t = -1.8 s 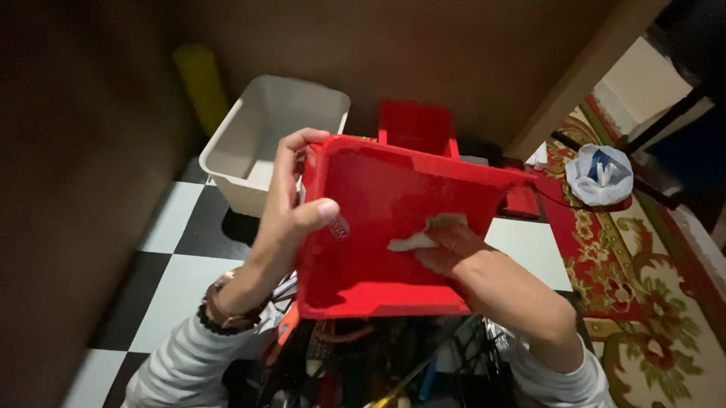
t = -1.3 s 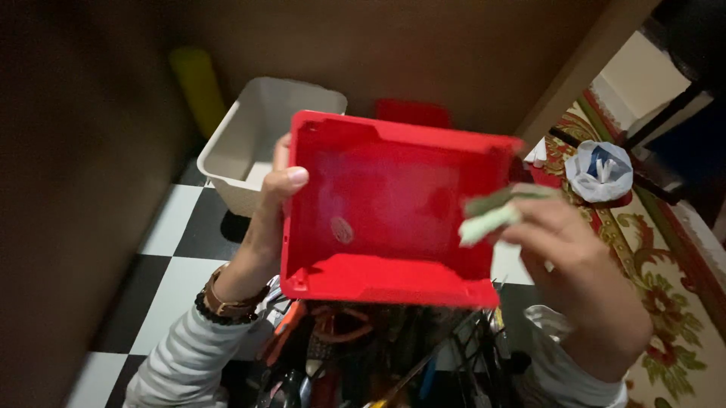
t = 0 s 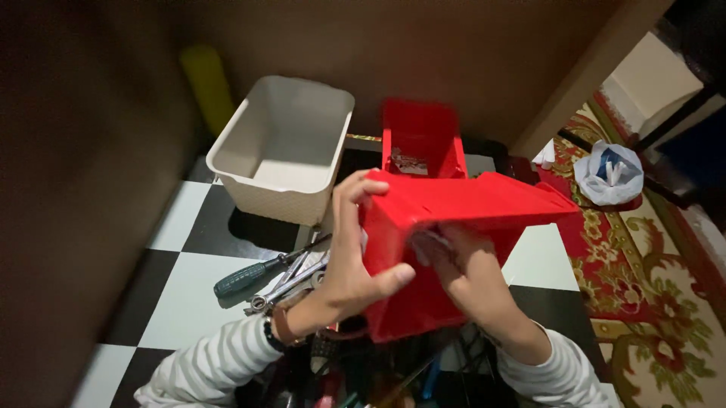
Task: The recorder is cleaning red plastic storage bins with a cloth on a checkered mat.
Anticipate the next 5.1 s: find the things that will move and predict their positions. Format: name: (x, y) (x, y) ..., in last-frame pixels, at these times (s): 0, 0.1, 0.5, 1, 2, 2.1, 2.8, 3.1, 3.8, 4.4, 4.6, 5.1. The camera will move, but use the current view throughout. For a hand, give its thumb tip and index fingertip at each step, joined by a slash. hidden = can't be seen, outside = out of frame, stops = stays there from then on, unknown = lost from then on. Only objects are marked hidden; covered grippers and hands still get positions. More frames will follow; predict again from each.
red plastic storage bin: (445, 244) (451, 243) (428, 221) (435, 254) (450, 260) (450, 259) (414, 141) (433, 148) (453, 206) (513, 275) (509, 249) (474, 221)
light green cleaning cloth: (428, 243) (428, 246) (387, 267) (434, 202) (368, 258) (369, 257) (385, 257) (430, 238) (571, 211) (630, 293) (612, 277) (691, 222)
left hand: (411, 273)/(377, 190) (423, 278)/(384, 193) (390, 235)/(350, 164) (409, 255)/(376, 183) (364, 199)/(369, 184) (367, 200)/(368, 183) (311, 174)/(318, 132) (329, 171)/(342, 138) (340, 185)/(383, 167) (406, 245)/(380, 176) (450, 378)/(459, 282) (416, 262)/(423, 236)
right hand: (424, 256)/(411, 241) (424, 255)/(411, 236) (391, 284)/(389, 267) (453, 232)/(448, 221) (354, 317)/(354, 272) (348, 324)/(357, 268) (402, 303)/(387, 285) (453, 278)/(437, 264) (550, 267)/(559, 250) (641, 330)/(639, 303) (601, 287)/(589, 272) (579, 235)/(602, 230)

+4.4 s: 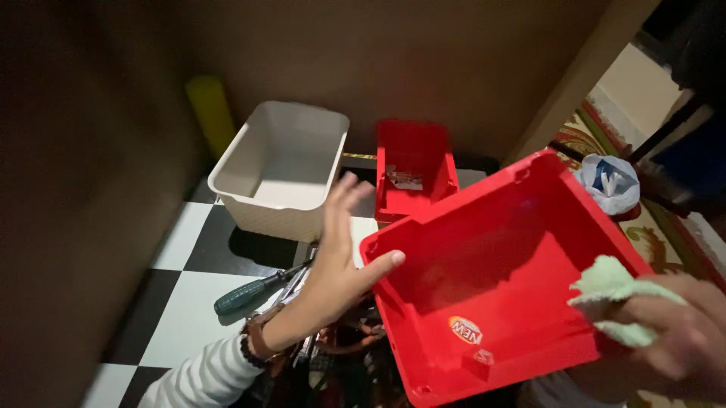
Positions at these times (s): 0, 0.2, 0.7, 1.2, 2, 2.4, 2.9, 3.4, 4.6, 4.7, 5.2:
red plastic storage bin: (505, 283) (496, 257) (457, 229) (440, 262) (448, 246) (449, 245) (449, 246) (447, 248) (452, 280) (457, 265) (446, 279)
light green cleaning cloth: (616, 297) (592, 280) (667, 226) (506, 180) (412, 253) (414, 283) (450, 333) (405, 306) (458, 257) (427, 281) (471, 247)
left hand: (395, 253)/(370, 191) (437, 376)/(443, 285) (404, 268)/(411, 245) (380, 258)/(386, 257) (343, 268)/(399, 250) (335, 266)/(404, 240) (342, 249)/(398, 244) (345, 250)/(402, 244) (394, 275)/(411, 260) (388, 265)/(405, 252) (392, 264)/(391, 250)
right hand: (628, 332)/(625, 306) (582, 289)/(573, 276) (565, 243)/(586, 237) (483, 233)/(479, 203) (430, 278)/(422, 245) (417, 306)/(408, 254) (435, 352)/(431, 316) (423, 329)/(397, 279) (477, 277)/(460, 233) (453, 302)/(430, 262) (466, 277)/(464, 239)

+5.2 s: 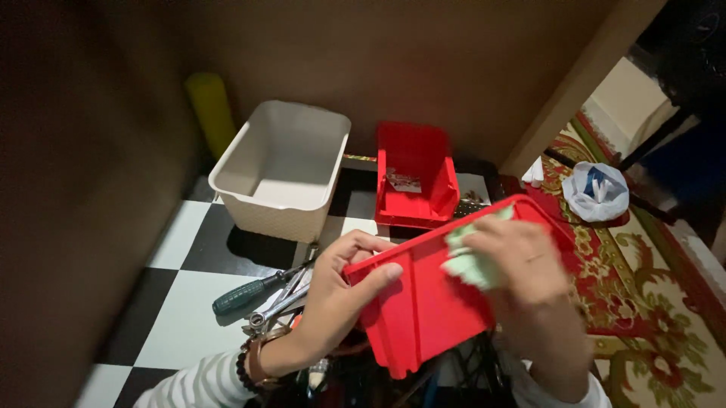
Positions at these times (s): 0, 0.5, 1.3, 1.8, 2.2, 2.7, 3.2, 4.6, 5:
red plastic storage bin: (448, 283) (443, 287) (449, 246) (425, 284) (435, 302) (433, 308) (425, 274) (406, 269) (402, 277)
light green cleaning cloth: (474, 252) (550, 222) (444, 280) (531, 242) (548, 277) (506, 292) (447, 241) (505, 203) (518, 272)
left hand: (394, 268)/(392, 254) (375, 260)/(380, 250) (370, 276)/(384, 247) (372, 237)/(395, 239) (381, 244)/(406, 240) (389, 256)/(409, 260) (367, 231)/(395, 237) (376, 255)/(395, 251) (352, 246)/(369, 241)
right hand: (469, 281)/(467, 243) (554, 229)/(546, 200) (420, 322)/(402, 317) (517, 247)/(528, 220) (578, 316)/(553, 282) (484, 336)/(501, 304) (442, 351)/(444, 244) (490, 246)/(505, 209) (506, 321)/(503, 303)

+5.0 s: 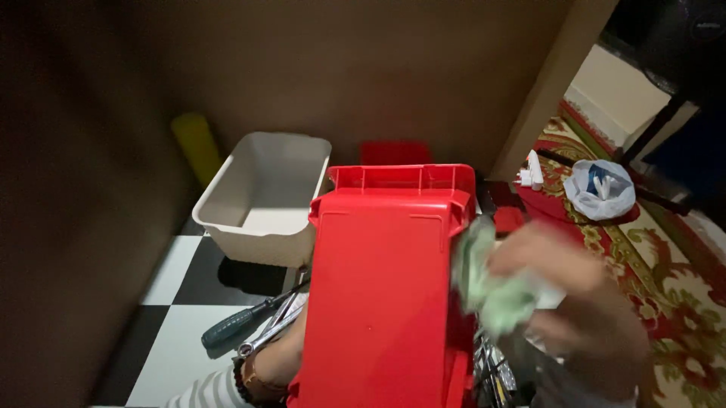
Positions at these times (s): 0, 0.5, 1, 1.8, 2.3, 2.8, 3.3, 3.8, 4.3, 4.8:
red plastic storage bin: (388, 295) (380, 293) (390, 312) (394, 272) (414, 314) (401, 309) (391, 309) (406, 258) (397, 234) (411, 278)
light green cleaning cloth: (492, 281) (470, 187) (471, 275) (371, 293) (482, 302) (469, 276) (436, 262) (455, 245) (369, 266) (391, 242)
left hand: (335, 268)/(353, 261) (336, 277)/(353, 266) (344, 294)/(365, 276) (327, 263)/(349, 260) (357, 288)/(380, 278) (344, 281)/(369, 268) (330, 267)/(374, 272) (320, 288)/(381, 254) (303, 226)/(374, 226) (334, 273)/(393, 250)
right hand: (485, 333)/(480, 315) (463, 256)/(474, 221) (464, 312)/(474, 303) (396, 351)/(379, 337) (494, 261)/(482, 248) (460, 305)/(474, 240) (390, 331)/(395, 327) (402, 266)/(414, 259) (375, 334)/(349, 310) (410, 263)/(398, 233)

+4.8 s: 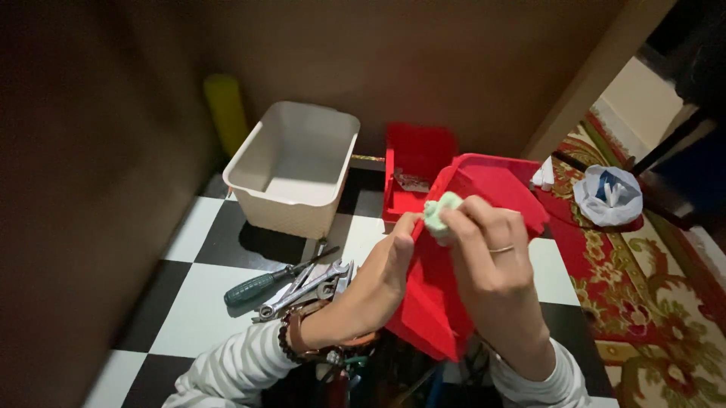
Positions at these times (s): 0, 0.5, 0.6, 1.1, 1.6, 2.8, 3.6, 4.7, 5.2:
red plastic storage bin: (463, 249) (448, 214) (436, 213) (458, 222) (441, 201) (445, 275) (462, 254) (444, 215) (443, 271)
light green cleaning cloth: (442, 215) (446, 323) (461, 303) (415, 323) (598, 258) (545, 248) (465, 266) (442, 334) (572, 264)
left hand: (397, 234)/(439, 224) (400, 204)/(423, 197) (391, 202)/(413, 188) (381, 216)/(423, 214) (363, 204)/(414, 203) (394, 235)/(406, 230) (377, 284)/(424, 256) (393, 212)/(406, 194) (410, 237)/(421, 230)
right hand: (456, 237)/(453, 206) (465, 352)/(445, 326) (487, 340)/(469, 307) (447, 363)/(414, 337) (573, 280)/(568, 274) (531, 240)/(565, 219) (456, 302)/(458, 278) (459, 388)/(447, 364) (545, 275)/(600, 262)

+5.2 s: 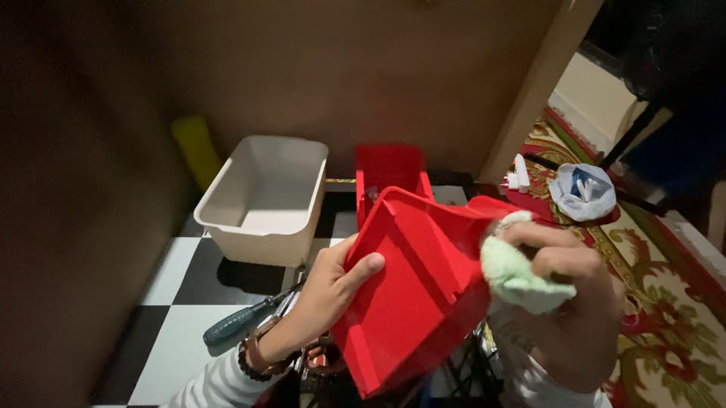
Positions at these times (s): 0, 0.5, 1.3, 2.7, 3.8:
red plastic storage bin: (414, 286) (418, 259) (410, 264) (424, 258) (369, 191)
light green cleaning cloth: (520, 267) (500, 304) (450, 259) (480, 216) (365, 291)
left hand: (377, 256)/(391, 248) (355, 235)/(378, 247) (377, 259)/(384, 244) (356, 232)/(384, 230) (294, 230)/(335, 219)
right hand: (496, 280)/(544, 262) (515, 357)/(548, 325) (451, 290)/(453, 276) (458, 232)/(473, 190) (359, 306)/(340, 308)

